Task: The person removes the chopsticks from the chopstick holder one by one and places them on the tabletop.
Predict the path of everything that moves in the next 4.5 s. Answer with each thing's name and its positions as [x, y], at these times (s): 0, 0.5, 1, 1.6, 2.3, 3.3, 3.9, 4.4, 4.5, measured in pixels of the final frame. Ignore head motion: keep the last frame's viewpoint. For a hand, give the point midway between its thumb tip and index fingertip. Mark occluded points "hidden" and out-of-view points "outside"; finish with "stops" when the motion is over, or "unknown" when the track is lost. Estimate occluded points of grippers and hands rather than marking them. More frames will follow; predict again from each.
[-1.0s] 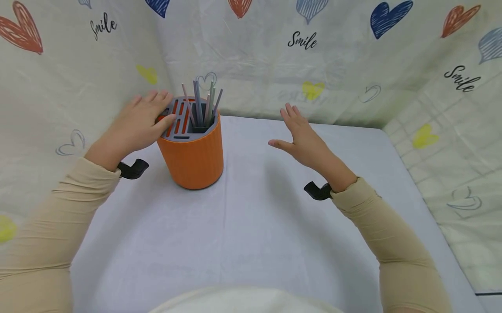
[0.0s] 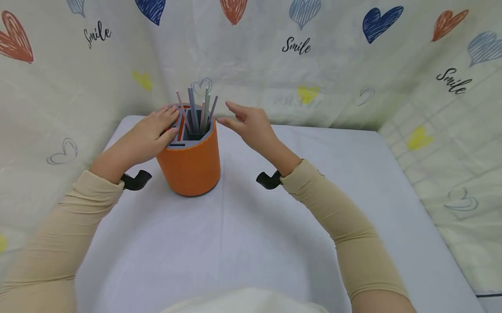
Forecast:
purple straw-like chopstick: [212, 113] [212, 111] [217, 95] [257, 62] [243, 144] [235, 175] [235, 179] stops
right hand: [228, 111] [217, 112] [224, 85] [279, 32] [251, 112] [242, 149] [243, 154] stops

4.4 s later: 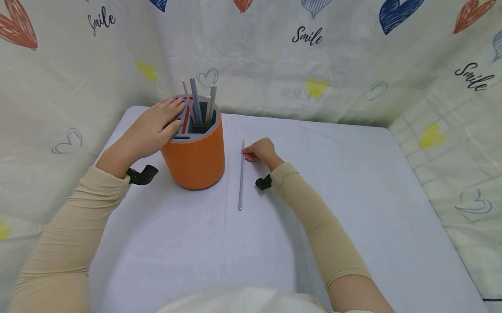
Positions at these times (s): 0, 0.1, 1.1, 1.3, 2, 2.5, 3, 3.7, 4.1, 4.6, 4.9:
pink straw-like chopstick: [208, 111] [208, 111] [208, 111] [208, 111] [207, 113] [207, 107] [231, 72] [260, 123] [260, 151] [257, 164] [254, 170]
right hand: [250, 150] [251, 148] [224, 110] [220, 108] [211, 105] [213, 94] [254, 43] [273, 83] [270, 112] [265, 131] [262, 136]

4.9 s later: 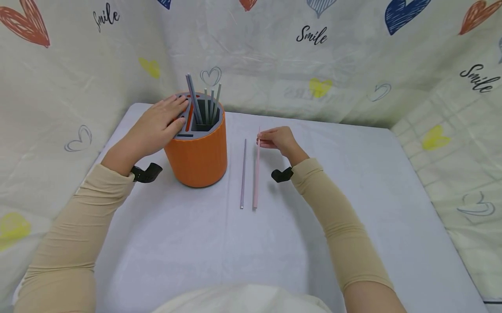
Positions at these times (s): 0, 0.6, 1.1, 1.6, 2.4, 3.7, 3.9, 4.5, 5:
pale green straw-like chopstick: [217, 103] [217, 103] [217, 103] [217, 103] [217, 103] [275, 59] [281, 81] [273, 158] [269, 168]
right hand: [265, 135] [263, 141] [263, 145] [267, 131] [229, 102] [307, 21] [297, 49] [280, 128] [277, 142]

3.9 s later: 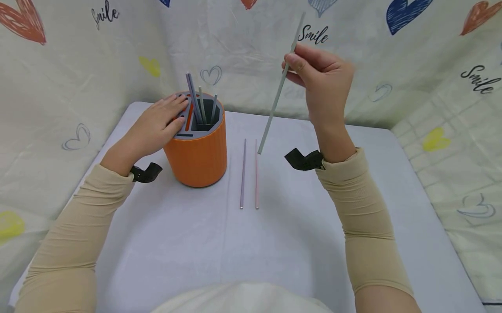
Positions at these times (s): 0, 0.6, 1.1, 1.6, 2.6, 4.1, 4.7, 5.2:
pale green straw-like chopstick: [282, 83] [272, 158] [269, 168] [268, 172] stops
light blue straw-like chopstick: [213, 110] [213, 110] [213, 110] [213, 110] [213, 110] [296, 73] [286, 150] [282, 167]
right hand: [297, 50] [280, 127] [276, 142] [276, 148] [227, 103] [315, 39] [292, 121] [288, 140]

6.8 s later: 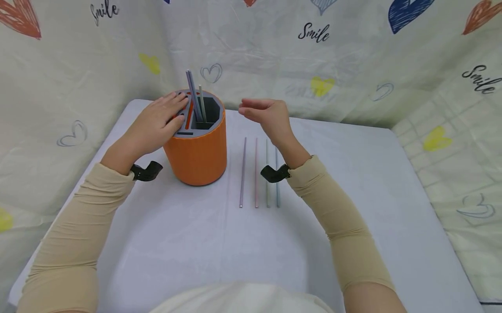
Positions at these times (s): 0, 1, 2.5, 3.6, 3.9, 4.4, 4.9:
pale green straw-like chopstick: [202, 104] [213, 85] [292, 155] [288, 171] stops
right hand: [247, 104] [218, 74] [300, 126] [294, 147] [293, 149] [263, 110] [215, 92]

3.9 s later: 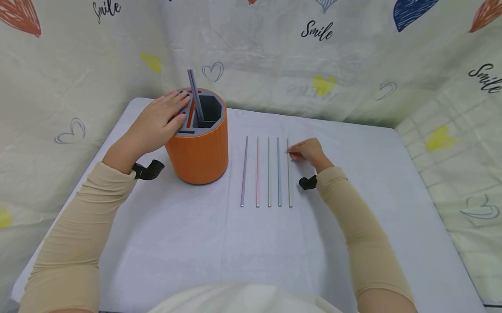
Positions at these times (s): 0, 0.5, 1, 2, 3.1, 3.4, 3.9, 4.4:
light blue straw-like chopstick: [195, 95] [195, 95] [195, 95] [201, 91] [293, 62] [306, 101] [303, 145] [302, 163]
right hand: [295, 148] [265, 109] [217, 91] [205, 86] [312, 30] [318, 71] [311, 117] [309, 140]

